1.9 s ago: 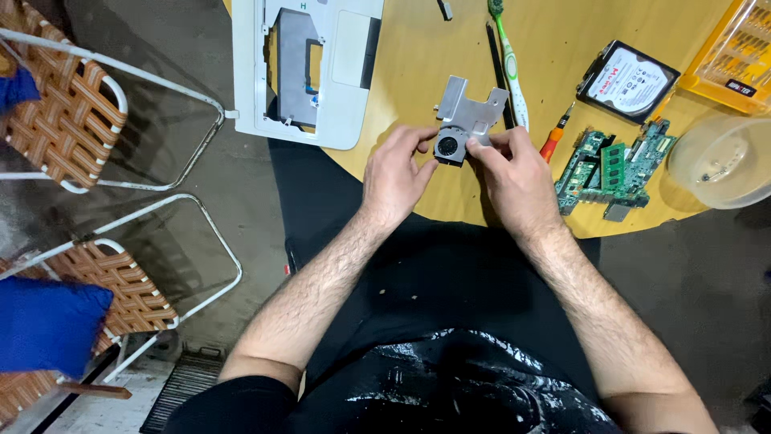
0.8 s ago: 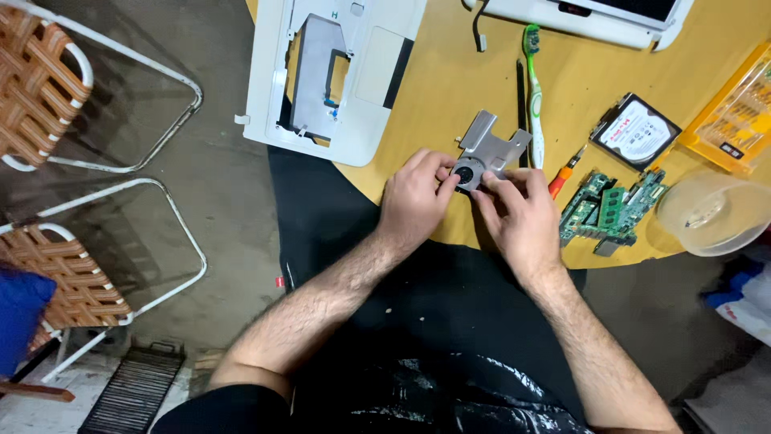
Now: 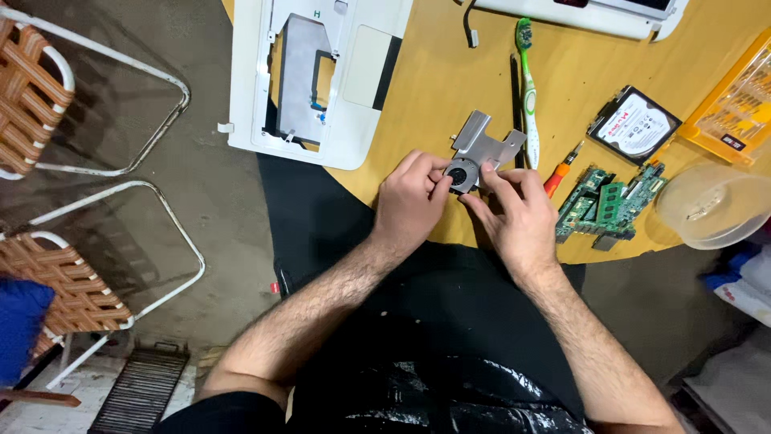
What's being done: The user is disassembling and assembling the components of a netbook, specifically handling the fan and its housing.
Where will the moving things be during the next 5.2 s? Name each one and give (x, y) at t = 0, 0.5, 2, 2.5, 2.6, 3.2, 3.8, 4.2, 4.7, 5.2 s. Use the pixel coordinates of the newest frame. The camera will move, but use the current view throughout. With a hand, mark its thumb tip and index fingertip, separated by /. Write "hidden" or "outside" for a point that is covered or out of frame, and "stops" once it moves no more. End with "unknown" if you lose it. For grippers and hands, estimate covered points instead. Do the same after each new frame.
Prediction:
silver metal fan housing plate: (482, 151) (483, 150) (487, 154) (487, 154) (486, 155) (490, 164) (485, 185) (497, 191) (490, 186) (488, 184)
small black cooling fan: (458, 176) (458, 176) (461, 179) (462, 179) (462, 181) (467, 190) (459, 204) (466, 202) stops
left hand: (445, 177)/(446, 166) (448, 181)/(446, 167) (444, 192)/(451, 163) (443, 191)/(458, 161) (442, 192)/(456, 164) (465, 196)/(464, 178) (461, 207)/(468, 191) (444, 190)/(466, 179) (451, 196)/(470, 181) (457, 200)/(468, 181)
right hand: (468, 196)/(487, 171) (467, 194)/(488, 169) (475, 195)/(492, 177) (482, 190)/(493, 179) (482, 192)/(492, 180) (474, 202)/(492, 187) (463, 225)/(503, 173) (468, 224)/(511, 182) (471, 222)/(507, 187) (470, 219)/(504, 184)

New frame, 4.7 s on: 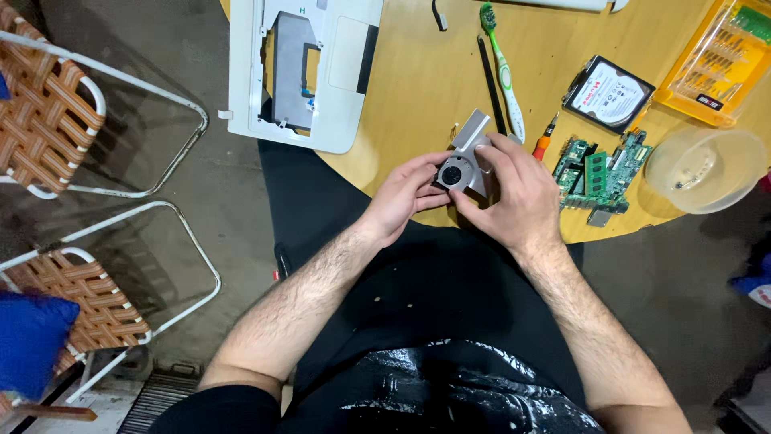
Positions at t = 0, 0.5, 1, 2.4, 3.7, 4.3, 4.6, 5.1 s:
silver metal fan housing plate: (467, 153) (465, 151) (465, 151) (463, 150) (469, 137) (471, 139) (472, 138) (482, 143)
left hand: (433, 167)/(451, 155) (439, 172)/(450, 155) (440, 172)/(447, 154) (439, 170)/(446, 150) (440, 160)/(442, 152) (442, 162)/(446, 153) (443, 161)/(448, 152) (453, 170)/(460, 155)
right hand: (450, 187)/(480, 148) (449, 184)/(477, 146) (448, 185)/(476, 147) (451, 185)/(472, 146) (463, 175)/(511, 125) (453, 171)/(472, 146) (457, 176)/(489, 136) (476, 183)/(490, 178)

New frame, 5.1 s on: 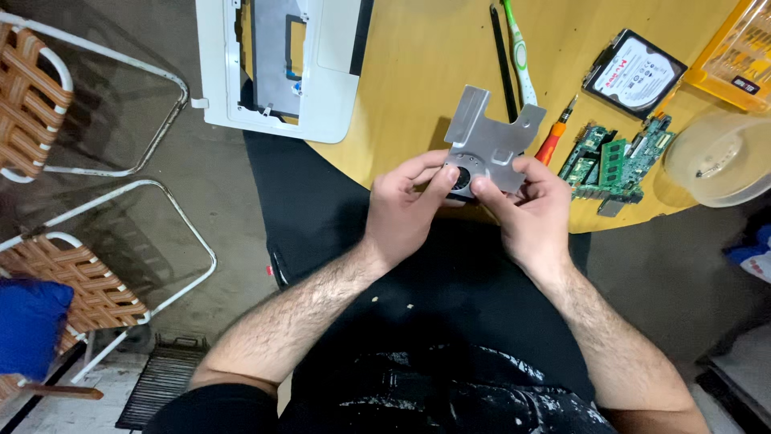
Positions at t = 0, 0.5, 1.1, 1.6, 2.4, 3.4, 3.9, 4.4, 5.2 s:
silver metal fan housing plate: (490, 141) (489, 133) (488, 132) (480, 121) (474, 118) (466, 121) stops
small black cooling fan: (460, 178) (459, 172) (458, 170) (457, 157) (449, 152) stops
left hand: (458, 175)/(466, 158) (455, 162)/(466, 146) (452, 162)/(464, 146) (456, 156)/(454, 136) (441, 158)/(451, 142) (445, 193)/(454, 167) (447, 191)/(449, 167) (448, 184)/(455, 162) (442, 144)/(435, 141)
right hand: (481, 182)/(496, 176) (482, 180)/(494, 173) (480, 175)/(491, 168) (474, 160)/(496, 139) (466, 157)/(494, 129) (461, 152)/(490, 125) (462, 158)/(504, 134) (465, 154)/(473, 135) (476, 151)/(482, 138)

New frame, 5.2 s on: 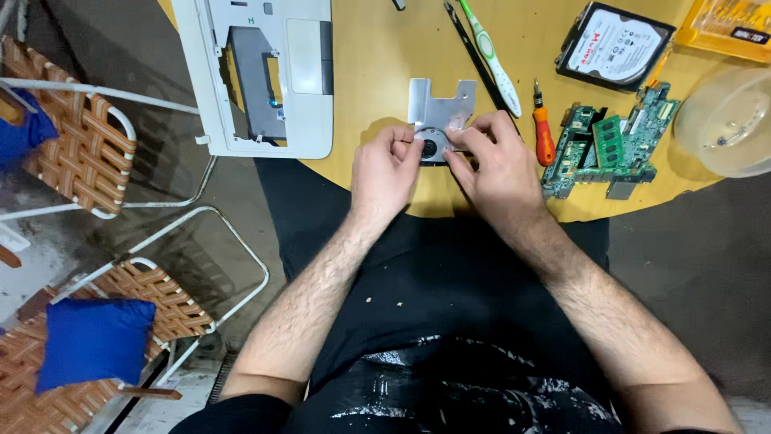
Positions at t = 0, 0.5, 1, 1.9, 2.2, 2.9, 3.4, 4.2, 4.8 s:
silver metal fan housing plate: (438, 116) (439, 115) (438, 114) (435, 114) (433, 114) (440, 116) (443, 127) (491, 242) (550, 230)
small black cooling fan: (428, 148) (429, 148) (426, 148) (422, 149) (420, 148) (428, 150) (425, 161) (464, 284) (475, 287)
left hand: (419, 145)/(413, 143) (428, 161)/(413, 143) (429, 159)/(419, 127) (427, 158)/(414, 116) (426, 156)/(408, 119) (428, 163)/(416, 145) (429, 170)/(423, 141) (466, 311)/(457, 252) (459, 310)/(460, 260)
right hand: (451, 148)/(454, 135) (451, 152)/(455, 138) (450, 153)/(453, 138) (443, 160)/(443, 130) (442, 161)/(444, 130) (446, 164)/(451, 132) (448, 183)/(453, 154) (500, 280)/(532, 254) (554, 274)/(581, 256)

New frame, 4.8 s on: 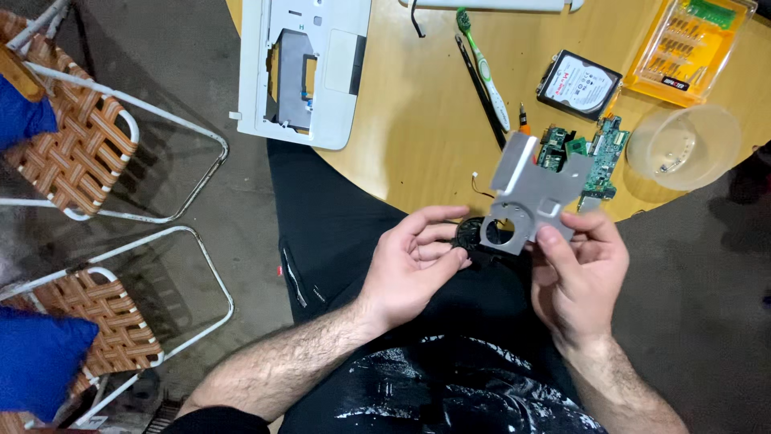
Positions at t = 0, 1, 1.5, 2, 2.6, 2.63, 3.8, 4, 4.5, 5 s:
silver metal fan housing plate: (537, 192) (507, 197) (506, 199) (513, 205) (507, 204) (508, 203) (504, 205) (504, 203) (504, 203) (500, 198)
left hand: (460, 256)/(463, 211) (462, 249)/(464, 212) (462, 241)/(465, 210) (468, 246)/(472, 217) (466, 247)/(468, 219) (466, 247)/(468, 219) (465, 246)/(468, 219) stops
right hand: (542, 228)/(563, 216) (514, 234)/(541, 226) (514, 234)/(540, 227) (510, 226)/(525, 208) (496, 227)/(505, 208) (496, 230)/(506, 208) (499, 230)/(507, 222) (498, 231)/(504, 224) (497, 230)/(502, 232) (516, 221)/(503, 217)

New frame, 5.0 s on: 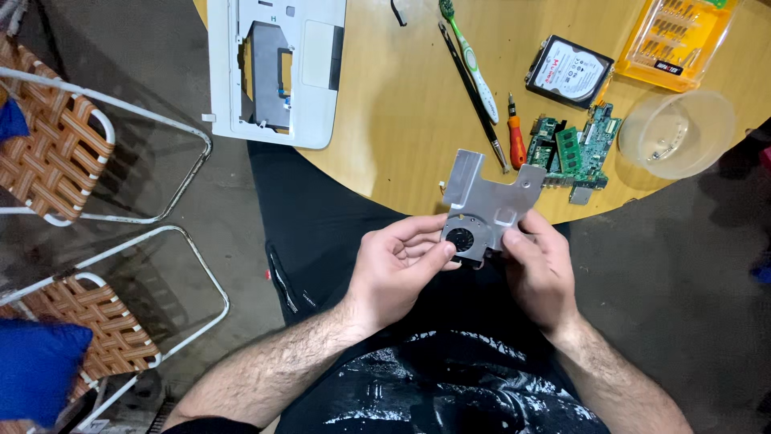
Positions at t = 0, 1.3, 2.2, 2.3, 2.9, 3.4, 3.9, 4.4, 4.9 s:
left hand: (451, 249)/(451, 219) (453, 253)/(456, 225) (454, 259)/(456, 228) (458, 269)/(454, 226) (455, 268)/(453, 222) (454, 261)/(452, 223) (456, 259)/(453, 223) (456, 257)/(450, 220) (461, 272)/(452, 223)
right hand: (505, 227)/(492, 221) (503, 240)/(495, 245) (511, 238)/(503, 244) (511, 239)/(503, 246) (510, 236)/(500, 244) (508, 234)/(504, 245) (505, 235)/(502, 244) (499, 228)/(497, 238) (505, 232)/(504, 242)

